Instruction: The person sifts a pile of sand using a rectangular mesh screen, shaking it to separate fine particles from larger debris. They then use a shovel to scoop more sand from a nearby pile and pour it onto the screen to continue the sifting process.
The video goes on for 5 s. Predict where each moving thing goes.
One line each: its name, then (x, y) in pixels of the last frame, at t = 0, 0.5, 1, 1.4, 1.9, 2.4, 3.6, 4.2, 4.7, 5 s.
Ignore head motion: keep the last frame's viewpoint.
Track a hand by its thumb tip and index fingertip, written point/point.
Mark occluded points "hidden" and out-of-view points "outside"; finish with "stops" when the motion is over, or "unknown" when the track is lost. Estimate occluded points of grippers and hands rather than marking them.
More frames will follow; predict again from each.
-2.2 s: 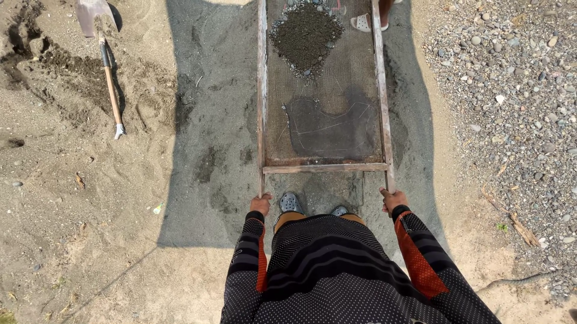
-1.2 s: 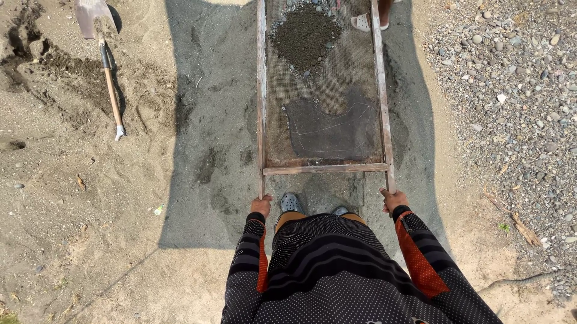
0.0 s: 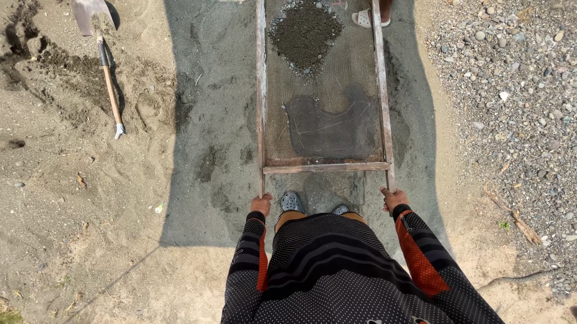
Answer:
right hand: (381, 189)/(384, 197) (381, 189)/(385, 196) (381, 189)/(384, 197) (381, 188)/(384, 197) (382, 184)/(384, 196) (390, 179)/(383, 194) stops

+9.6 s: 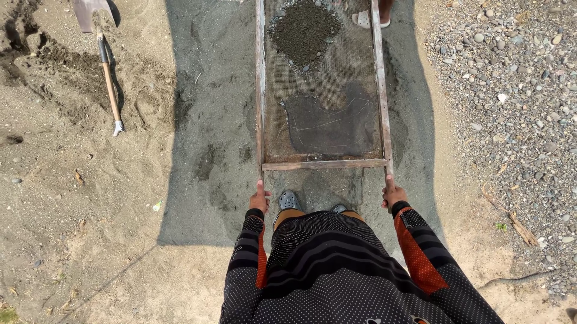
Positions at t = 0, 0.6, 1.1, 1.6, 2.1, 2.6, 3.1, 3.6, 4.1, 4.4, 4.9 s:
wooden-framed mesh sifting screen: (321, 82) (321, 83) (322, 83) (321, 83) (322, 82) (332, 86) stops
left hand: (262, 182)/(272, 196) (262, 183)/(272, 197) (262, 183)/(272, 197) (263, 183)/(273, 196) (263, 182)/(273, 196) (277, 187)/(285, 200) (280, 189)/(289, 201) stops
right hand: (388, 177)/(382, 193) (387, 179)/(383, 193) (388, 179)/(383, 193) (389, 177)/(384, 192) (389, 175)/(384, 192) (401, 175)/(397, 191) (406, 177)/(402, 193) stops

